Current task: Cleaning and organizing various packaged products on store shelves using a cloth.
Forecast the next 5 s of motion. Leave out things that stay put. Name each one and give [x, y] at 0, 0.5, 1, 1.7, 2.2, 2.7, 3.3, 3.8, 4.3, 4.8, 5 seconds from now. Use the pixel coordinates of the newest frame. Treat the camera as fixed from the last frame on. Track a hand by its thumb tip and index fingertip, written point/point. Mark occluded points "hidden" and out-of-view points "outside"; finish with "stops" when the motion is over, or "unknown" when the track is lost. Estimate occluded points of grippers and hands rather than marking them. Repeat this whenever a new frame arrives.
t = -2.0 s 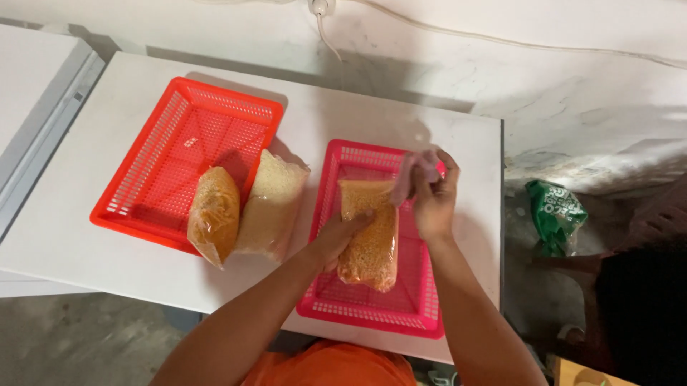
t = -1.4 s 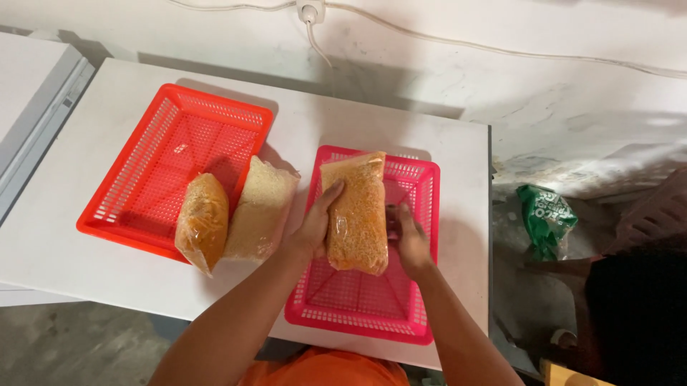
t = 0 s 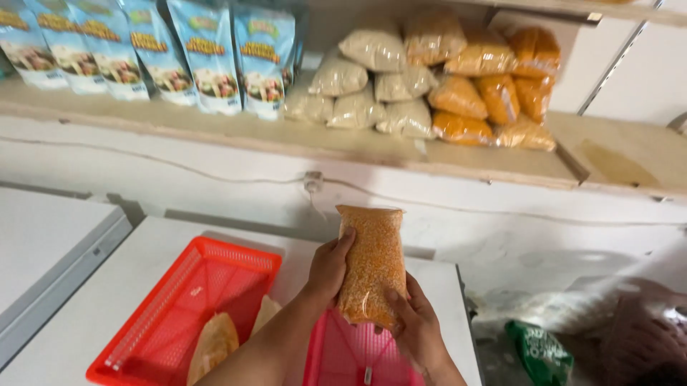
bag of speckled orange-and-white breadcrumbs: [372, 268] [401, 141] outside outside outside outside outside outside hidden hidden hidden
bag of white breadcrumbs: [266, 313] [266, 313] [266, 313] [266, 313] [266, 313] [266, 313] [266, 313] [266, 313] [266, 313] [266, 313] [272, 295]
purple cloth: hidden hidden [401, 75] [420, 62] [439, 67] hidden hidden [383, 194] [355, 294] [338, 339] [337, 331]
left hand: [350, 229]/[364, 246] [370, 94]/[393, 110] outside outside outside outside outside [415, 128]/[415, 140] [348, 250]/[366, 258] [309, 323]/[294, 292] [303, 327]/[285, 284]
right hand: [393, 289]/[388, 270] [409, 207]/[434, 165] [502, 45]/outside outside outside outside outside [412, 153]/[432, 105] [353, 294]/[358, 266] [341, 334]/[343, 314] [340, 335]/[344, 312]

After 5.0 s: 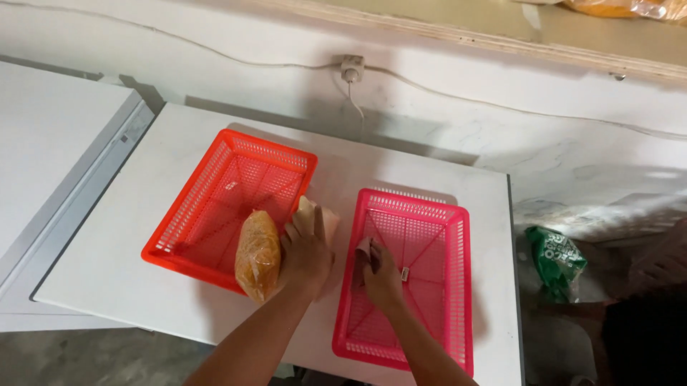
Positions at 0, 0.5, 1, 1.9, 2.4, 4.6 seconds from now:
bag of white breadcrumbs: [315, 231] [312, 228] [322, 243] [343, 276] [336, 284] [381, 151]
purple cloth: [365, 257] [363, 256] [385, 249] [397, 241] [378, 253] hidden
left hand: [332, 252]/[314, 208] [332, 236]/[308, 193] [333, 224]/[336, 215] [350, 270]/[370, 279] [357, 255]/[376, 269] [377, 110]/[388, 135]
right hand: [368, 262]/[374, 240] [360, 263]/[370, 241] [397, 242]/[396, 234] [390, 254]/[397, 229] [395, 254]/[394, 226] unknown

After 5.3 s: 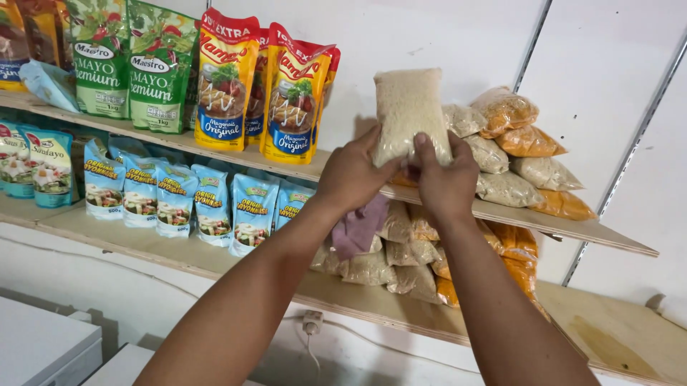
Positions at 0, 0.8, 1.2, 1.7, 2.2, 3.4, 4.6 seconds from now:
bag of white breadcrumbs: [411, 116] [378, 132] [370, 133] [360, 139] [361, 136] [379, 148] [379, 148]
purple cloth: [360, 225] [368, 191] [367, 187] [368, 184] [365, 183] outside outside
left hand: [402, 162]/[384, 121] [378, 143]/[363, 137] [372, 142]/[359, 123] [366, 155]/[359, 124] [363, 155]/[347, 123] outside outside
right hand: [420, 139]/[442, 136] [382, 122]/[400, 103] [375, 127]/[380, 105] [370, 135]/[371, 126] [366, 151]/[371, 116] outside outside

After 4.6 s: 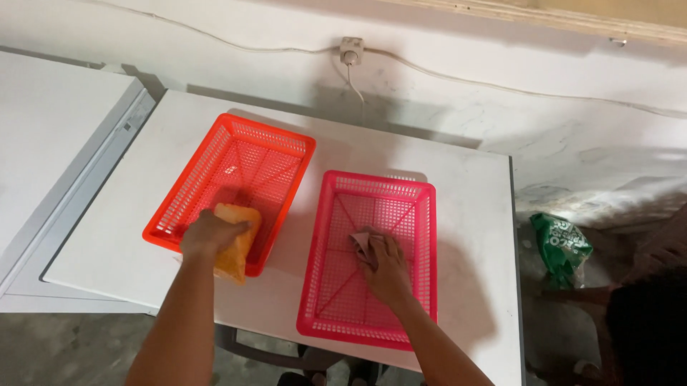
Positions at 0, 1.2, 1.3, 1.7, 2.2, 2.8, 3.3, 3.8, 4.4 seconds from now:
bag of deep orange breadcrumbs: [234, 240] [364, 238] [363, 234] [365, 232] [367, 257] [357, 236] [368, 231] [461, 144] hidden
purple cloth: [364, 246] [359, 251] [350, 248] [353, 257] [422, 242] [385, 270] hidden hidden hidden
left hand: [253, 225]/[211, 218] [351, 220]/[388, 229] [351, 219]/[386, 228] [354, 221]/[383, 230] [359, 213]/[393, 227] [328, 205]/[364, 207] [341, 187]/[358, 192] [432, 101]/[417, 75] outside
right hand: [360, 262]/[371, 237] [361, 271]/[349, 254] [356, 271]/[343, 251] [355, 269]/[350, 257] [412, 236]/[416, 226] [386, 268]/[384, 253] [381, 269]/[389, 247] unknown

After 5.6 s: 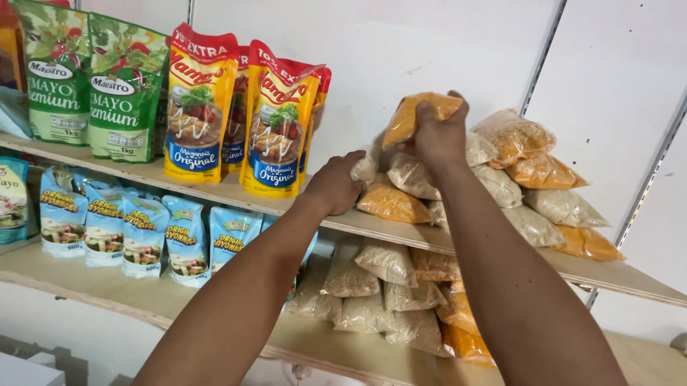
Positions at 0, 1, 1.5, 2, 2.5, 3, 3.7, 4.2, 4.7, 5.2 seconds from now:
bag of deep orange breadcrumbs: [416, 116] [375, 152] [378, 148] [378, 155] [386, 140] stops
left hand: [362, 186]/[359, 151] [377, 138]/[365, 145] [378, 151]/[354, 138] [363, 194]/[338, 155] [357, 355]/[343, 355] outside outside outside outside outside
right hand: [426, 101]/[455, 93] [392, 144]/[385, 117] [385, 153]/[392, 119] [382, 169]/[393, 126] [387, 264]/[401, 237] outside outside outside outside outside

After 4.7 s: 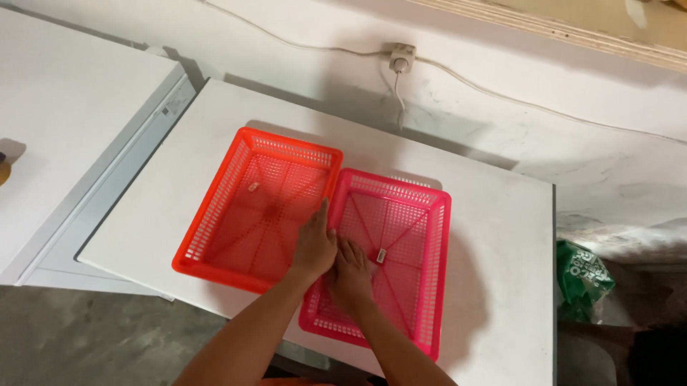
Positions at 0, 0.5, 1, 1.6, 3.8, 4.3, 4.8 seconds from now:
red-orange plastic basket: [260, 210] [231, 191] [224, 196] [220, 199] hidden hidden hidden
pink plastic basket: [378, 263] [308, 229] [289, 218] [297, 213] hidden hidden hidden
left hand: [333, 230]/[322, 198] [303, 212]/[291, 184] [293, 217]/[282, 190] [289, 220]/[277, 190] unknown
right hand: [329, 262]/[334, 236] [295, 247]/[304, 224] [292, 252]/[299, 228] [299, 245]/[304, 228] unknown

